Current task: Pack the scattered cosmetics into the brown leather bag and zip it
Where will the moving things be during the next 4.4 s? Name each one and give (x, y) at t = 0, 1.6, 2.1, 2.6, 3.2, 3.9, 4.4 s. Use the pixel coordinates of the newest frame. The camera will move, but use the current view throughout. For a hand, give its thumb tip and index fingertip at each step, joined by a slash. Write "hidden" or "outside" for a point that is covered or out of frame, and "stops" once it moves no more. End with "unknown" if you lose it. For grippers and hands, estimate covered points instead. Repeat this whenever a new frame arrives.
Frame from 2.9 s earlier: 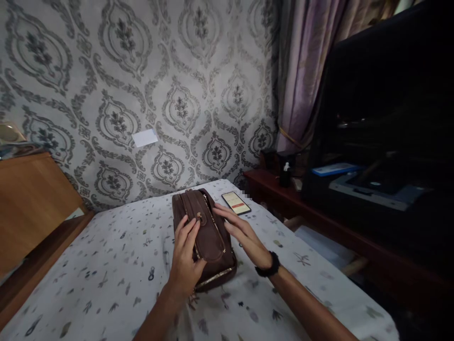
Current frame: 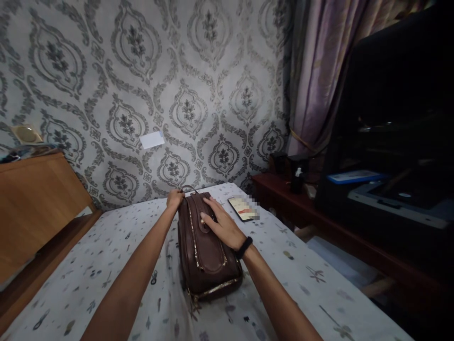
left hand: (187, 190)/(183, 189) (200, 181)/(198, 181) (200, 184)/(197, 186) unknown
right hand: (201, 213)/(202, 198) (201, 217)/(202, 204) (202, 216)/(203, 203) (206, 219)/(204, 206) (200, 224)/(203, 206) (205, 222)/(205, 206) (205, 221)/(204, 208)

